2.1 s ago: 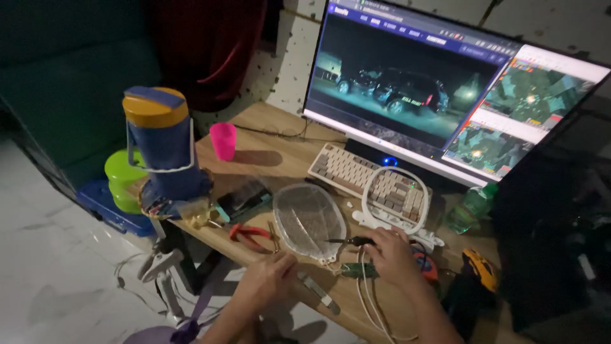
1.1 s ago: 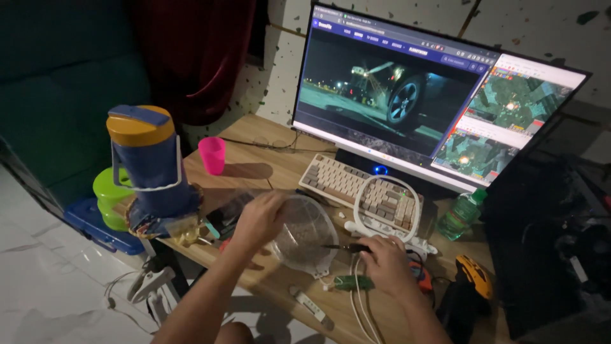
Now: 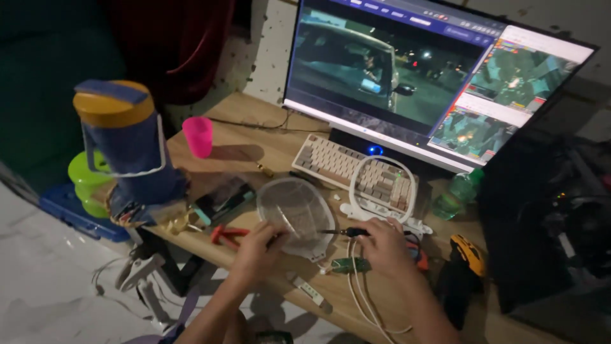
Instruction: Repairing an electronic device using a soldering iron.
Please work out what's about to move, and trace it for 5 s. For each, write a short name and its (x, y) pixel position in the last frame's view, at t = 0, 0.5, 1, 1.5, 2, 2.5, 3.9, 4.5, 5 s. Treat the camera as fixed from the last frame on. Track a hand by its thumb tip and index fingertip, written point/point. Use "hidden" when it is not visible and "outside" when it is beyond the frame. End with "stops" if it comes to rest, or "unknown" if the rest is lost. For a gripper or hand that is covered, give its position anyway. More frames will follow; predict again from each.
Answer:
black soldering iron: (353, 232) (350, 240) (352, 238) (349, 238) (347, 243) (346, 243) (343, 242) (345, 240) (359, 225)
left hand: (284, 238)/(284, 231) (283, 231)/(284, 224) (283, 233)/(287, 226) (286, 232)/(290, 224) (291, 228)/(295, 221) (295, 238)/(300, 231) (297, 240)/(301, 235) (298, 240)/(302, 235) (290, 223)/(295, 214)

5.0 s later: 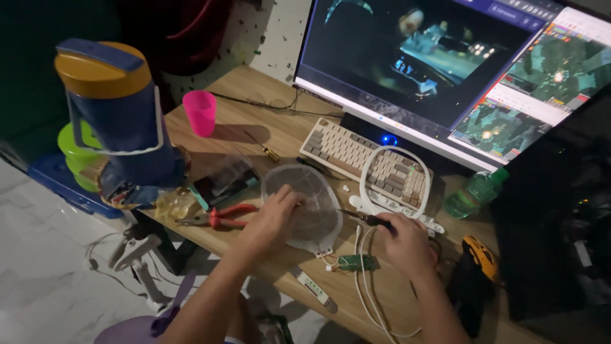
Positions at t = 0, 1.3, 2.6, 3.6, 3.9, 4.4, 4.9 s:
black soldering iron: (372, 221) (378, 220) (359, 230) (354, 228) (357, 235) (342, 275) (311, 293)
metal wire mesh sheet: (302, 204) (295, 205) (198, 270) (214, 280) (221, 284) (191, 299) (172, 303)
left hand: (298, 215)/(304, 206) (288, 210)/(263, 205) (218, 286)/(214, 284) (230, 305)/(221, 301) (245, 315)/(235, 314) (233, 337)/(230, 339) outside
right hand: (379, 227)/(380, 216) (383, 227)/(384, 216) (367, 241)/(363, 228) (351, 238)/(360, 231) (358, 248)/(365, 237) (347, 288)/(347, 275) (313, 305)/(321, 290)

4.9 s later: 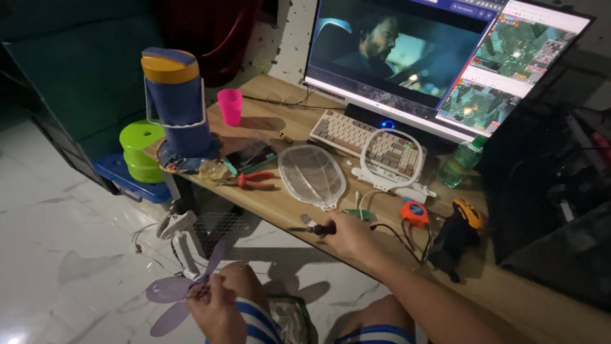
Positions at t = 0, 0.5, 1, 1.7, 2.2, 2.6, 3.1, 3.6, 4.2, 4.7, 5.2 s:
black soldering iron: (321, 229) (315, 228) (297, 218) (354, 206) (356, 204) (343, 188) (335, 185) (337, 178) (314, 193) (312, 196) (316, 188)
metal wire mesh sheet: (216, 236) (205, 241) (211, 237) (217, 229) (248, 229) (249, 229) (251, 229) (251, 232) (242, 231) (243, 233) (248, 225)
left hand: (214, 277)/(210, 283) (194, 283)/(196, 288) (201, 275)/(207, 280) (252, 264)/(250, 266) (279, 252)/(270, 255) (273, 254)/(264, 257) (272, 254)/(261, 256) (272, 256)/(260, 258) (265, 260)/(253, 263) (265, 263)/(253, 265) (269, 254)/(258, 253)
right hand: (323, 237)/(329, 227) (323, 231)/(323, 222) (300, 221)/(303, 215) (353, 215)/(362, 205) (352, 210)/(361, 203) (340, 194)/(348, 191) (327, 189)/(335, 189) (326, 185)/(340, 186) (315, 205)/(317, 190) (316, 203)/(317, 193) (318, 200)/(322, 185)

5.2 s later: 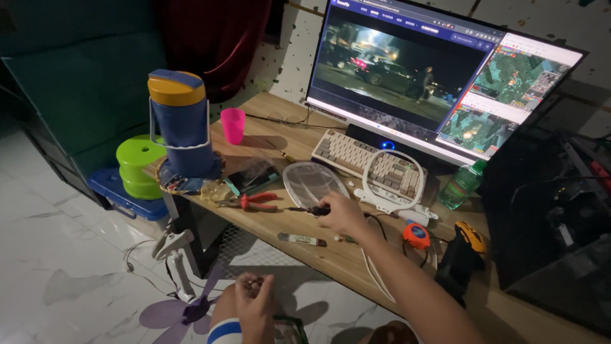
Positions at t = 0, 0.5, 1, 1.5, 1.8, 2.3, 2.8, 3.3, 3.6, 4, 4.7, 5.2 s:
black soldering iron: (316, 210) (318, 210) (320, 212) (318, 213) (317, 218) (316, 222) (338, 211) (380, 254) (362, 266) (352, 265) (351, 265) (349, 270)
metal wire mesh sheet: (247, 248) (241, 229) (250, 222) (252, 220) (255, 220) (257, 221) stops
left hand: (268, 278)/(257, 278) (275, 257)/(265, 261) (281, 251)/(269, 252) (273, 246)/(264, 244) (276, 247)/(266, 244) (276, 247)/(267, 246) (236, 263)/(233, 258) (284, 239)/(286, 232) (294, 238)/(297, 230) (305, 226)/(304, 223) (306, 228)/(305, 227) (310, 227)/(308, 225)
right hand: (319, 222)/(322, 207) (322, 219)/(324, 206) (323, 220)/(325, 209) (324, 222)/(325, 210) (322, 226)/(322, 213) (321, 230)/(321, 218) (345, 220)/(346, 206) (385, 266)/(393, 260) (369, 284)/(373, 277) (360, 281)/(362, 266) stops

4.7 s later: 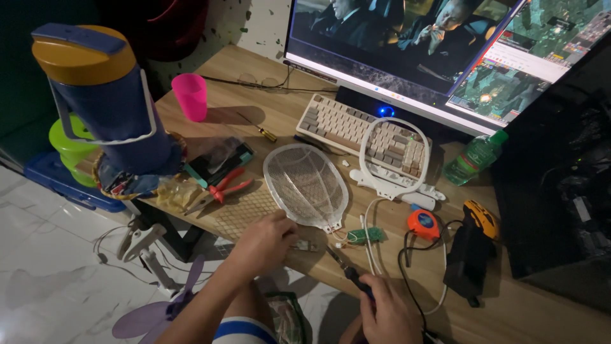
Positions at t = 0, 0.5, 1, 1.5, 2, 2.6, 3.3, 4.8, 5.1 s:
left hand: (295, 237)/(294, 234) (300, 236)/(297, 232) (298, 238)/(297, 234) (296, 242)/(295, 238) (301, 245)/(297, 242) (301, 247)/(295, 245) (301, 246)/(295, 244) (306, 249)/(300, 249) (305, 250)/(299, 249)

